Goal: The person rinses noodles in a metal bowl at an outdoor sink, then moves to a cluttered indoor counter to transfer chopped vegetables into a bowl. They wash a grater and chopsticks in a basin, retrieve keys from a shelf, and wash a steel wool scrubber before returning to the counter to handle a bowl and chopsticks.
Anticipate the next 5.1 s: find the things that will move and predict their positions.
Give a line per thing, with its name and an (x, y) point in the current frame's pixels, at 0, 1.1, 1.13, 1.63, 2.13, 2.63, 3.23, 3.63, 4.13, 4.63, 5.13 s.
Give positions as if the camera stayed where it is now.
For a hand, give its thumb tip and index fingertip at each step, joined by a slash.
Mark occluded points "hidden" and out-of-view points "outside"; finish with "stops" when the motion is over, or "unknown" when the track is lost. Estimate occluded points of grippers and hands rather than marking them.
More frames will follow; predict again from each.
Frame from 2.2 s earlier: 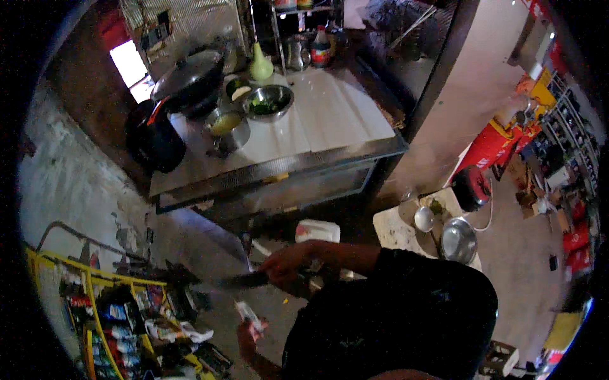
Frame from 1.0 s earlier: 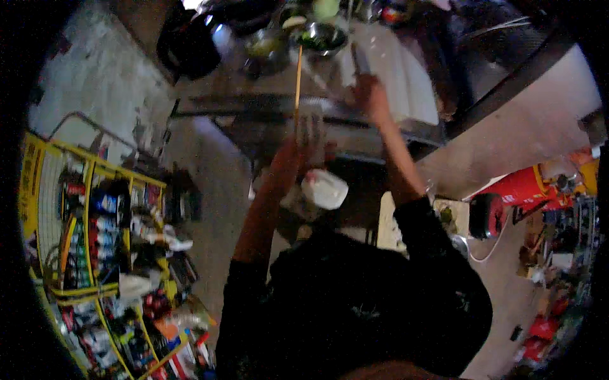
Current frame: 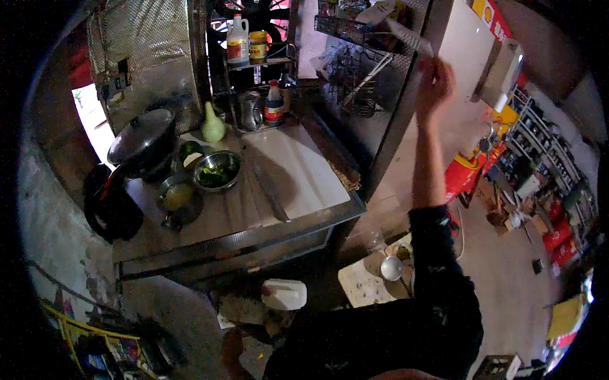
flat metal grater: (407, 36) (378, 19) (379, 20) (370, 32) (370, 32) hidden hidden hidden hidden hidden hidden
wooden chopsticks: hidden hidden hidden (248, 253) (432, 70) (380, 44) hidden hidden hidden hidden hidden
left hand: (240, 332)/(236, 328) (236, 317)/(235, 311) (237, 317)/(235, 310) (255, 296)/(259, 287) (280, 281)/(285, 275) (253, 312)/(253, 306) (246, 320)/(243, 318) (308, 321)/(304, 315) (372, 281)/(365, 277) (375, 279)/(372, 271) (367, 275)/(365, 268)
right hand: (425, 64)/(425, 60) (387, 16)/(386, 8) (386, 16)/(385, 9) (336, 110)/(333, 96) (393, 75)/(386, 79) (384, 48)/(390, 53) (436, 245)/(437, 245) (411, 322)/(409, 324) (403, 278)/(405, 276) (399, 258)/(395, 262) (404, 261)/(405, 263)

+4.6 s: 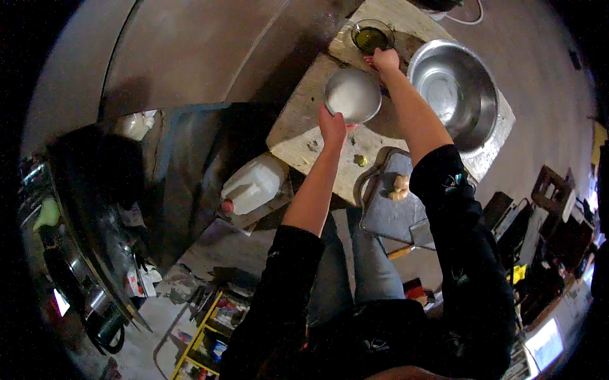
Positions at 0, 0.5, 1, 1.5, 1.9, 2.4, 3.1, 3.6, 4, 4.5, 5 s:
small metal bowl of white liquid: (352, 96) (303, 138) (133, 340) (99, 318) (94, 291) (87, 281) (91, 279) (91, 279) (91, 279) (87, 281) (55, 256)
glass cup with green contents: (372, 38) (361, 52) (162, 195) (73, 252) (68, 228) (72, 183) (64, 217) (62, 224) (62, 226) (71, 202) (69, 206)
left hand: (339, 115)/(328, 99) (289, 156)/(283, 136) (146, 318)/(143, 297) (110, 313)/(108, 300) (102, 291)/(103, 277) (98, 289)/(100, 273) (129, 313)/(126, 301) (120, 309)/(111, 299) (117, 297)/(107, 294) (111, 291)/(108, 290) (72, 259)/(72, 261)
right hand: (373, 47)/(371, 55) (377, 63)/(382, 62) (144, 228)/(158, 155) (65, 270)/(71, 256) (61, 239)/(69, 231) (74, 194)/(77, 181) (79, 242)/(70, 221) (80, 251)/(75, 231) (72, 239)/(66, 235) (80, 207)/(73, 205) (79, 212)/(73, 212)

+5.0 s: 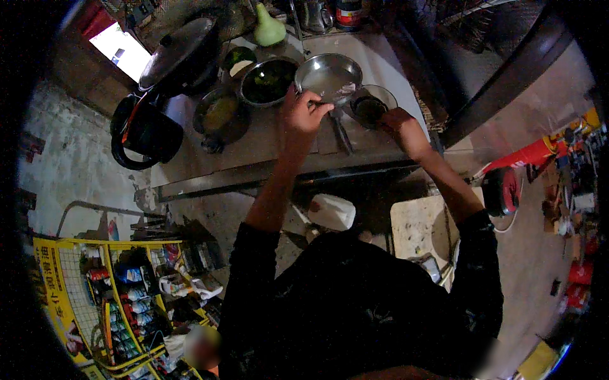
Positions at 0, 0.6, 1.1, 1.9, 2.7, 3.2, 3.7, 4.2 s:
small metal bowl of white liquid: (328, 80) (328, 46) (311, 44) hidden (399, 103) hidden hidden hidden
glass cup with green contents: (372, 106) (376, 76) (355, 52) hidden hidden hidden hidden hidden
green onion stalk: (440, 286) (440, 286) (440, 286) (440, 286) (440, 286) (439, 283) (421, 284) (421, 284)
dark gray cutting board: (423, 281) (423, 281) (423, 281) (423, 281) (423, 281) (423, 281) (423, 281) (437, 287)
left hand: (331, 108)/(318, 102) (337, 63)/(326, 60) (325, 55)/(313, 53) (331, 139)/(324, 116) (388, 229)/(392, 216) (387, 275)/(389, 269) (411, 279)/(421, 270) (397, 263)/(394, 258)
right hand: (387, 129)/(384, 120) (389, 95)/(386, 88) (363, 64)/(366, 62) (384, 91)/(386, 81) (408, 285)/(409, 287) (424, 289)/(430, 293) (418, 313)/(420, 319) (420, 321)/(407, 324)

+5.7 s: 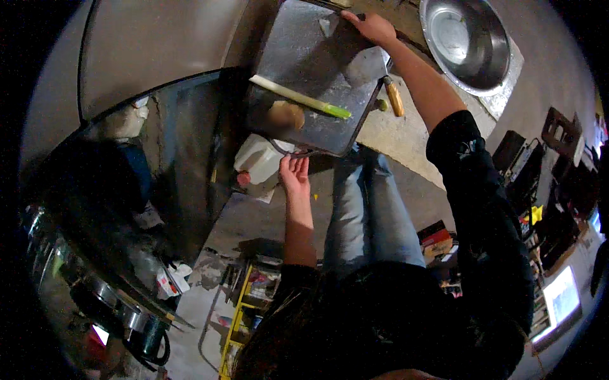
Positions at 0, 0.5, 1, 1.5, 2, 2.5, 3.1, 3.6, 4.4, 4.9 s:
green onion stalk: (301, 98) (312, 80) stops
dark gray cutting board: (314, 76) (323, 68) (324, 69) (329, 67) stops
piece of ginger: (285, 117) (298, 95) stops
cleaver with wooden handle: (364, 63) (365, 44) (364, 47) (369, 47) stops
large steel basin: (464, 43) (464, 43) (464, 43) (464, 43) (464, 43) (464, 43) (461, 37) (464, 33) (460, 32) (466, 62)
small green vegetable scrap: (382, 104) (382, 104) (382, 104) (382, 104) (381, 109) (416, 117) stops
left hand: (284, 157)/(290, 154) (299, 138)/(305, 137) (299, 138)/(305, 138) (307, 137)/(307, 137) (344, 117)/(330, 100) (399, 149)/(398, 134) (445, 50)/(448, 48) (462, 51)/(455, 44) (458, 89)/(458, 84) (400, 144)/(399, 131)
right hand: (346, 17)/(366, 24) (346, 1)/(369, 17) (347, 9)/(375, 15) (373, 62)/(380, 51) (383, 114)/(385, 101) (413, 121)/(419, 112) (467, 48)/(462, 50) (467, 65)/(463, 59) (476, 74)/(464, 73) (469, 94)/(469, 90)

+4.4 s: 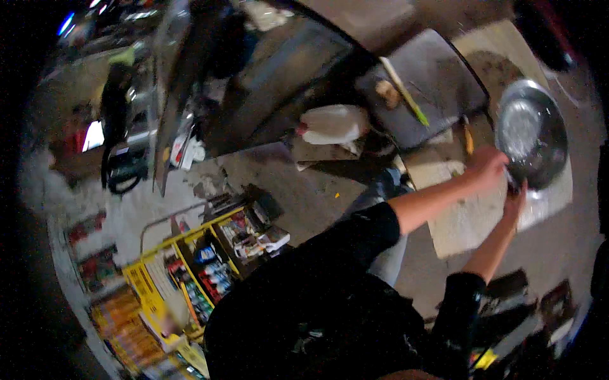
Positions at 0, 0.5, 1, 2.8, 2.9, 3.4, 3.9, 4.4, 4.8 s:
large steel basin: (531, 134) (519, 153) (519, 155) (479, 180) stops
steel wool scrubber: hidden hidden hidden hidden hidden hidden (144, 187) (165, 203) (162, 203)
wooden door with red decoration: hidden hidden hidden (121, 198) (121, 198) (121, 198) (121, 198) (121, 198) (128, 166)
left hand: (499, 167)/(501, 164) (430, 185)/(436, 174) (460, 180)/(460, 178) (156, 160)/(151, 155) (154, 149)/(148, 145) (152, 111)/(149, 108) (148, 192)/(144, 187) (153, 164)/(150, 161) (164, 130)/(156, 127)
right hand: (525, 179)/(517, 174) (509, 187)/(511, 186) (499, 199)/(500, 193) (198, 119)/(201, 120) (199, 121)/(202, 121) (230, 194)/(235, 193) (174, 199)/(172, 188) (168, 206)/(163, 199) (164, 208)/(160, 202)

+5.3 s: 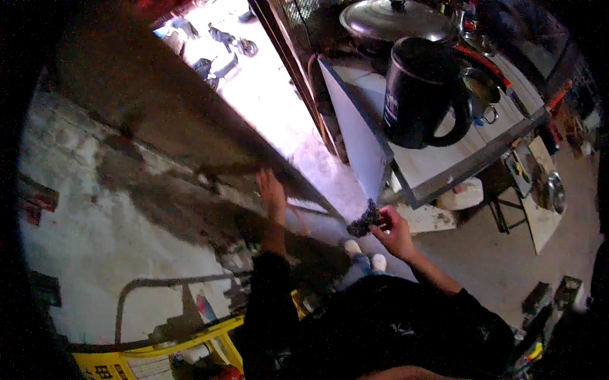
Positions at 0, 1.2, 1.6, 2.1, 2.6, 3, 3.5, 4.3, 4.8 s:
steel wool scrubber: (365, 220) (243, 125) (231, 86) (219, 80) (226, 69) (209, 110) (210, 136) (212, 148) (209, 144)
wooden door with red decoration: (181, 119) (152, 186) (152, 186) (152, 186) hidden hidden hidden hidden hidden
left hand: (287, 177)/(278, 166) (248, 297)/(246, 302) (287, 266)/(290, 270) (228, 168)/(232, 169) (214, 138)/(216, 139) (206, 145)/(205, 147) (204, 156)/(205, 158) (205, 153)/(205, 154) (203, 145)/(206, 147)
right hand: (377, 225)/(384, 214) (245, 124)/(249, 122) (231, 85)/(234, 84) (220, 78)/(222, 77) (226, 70)/(228, 69) (209, 109)/(210, 109) (209, 133)/(211, 134) (211, 146)/(213, 149) (208, 143)/(208, 145)

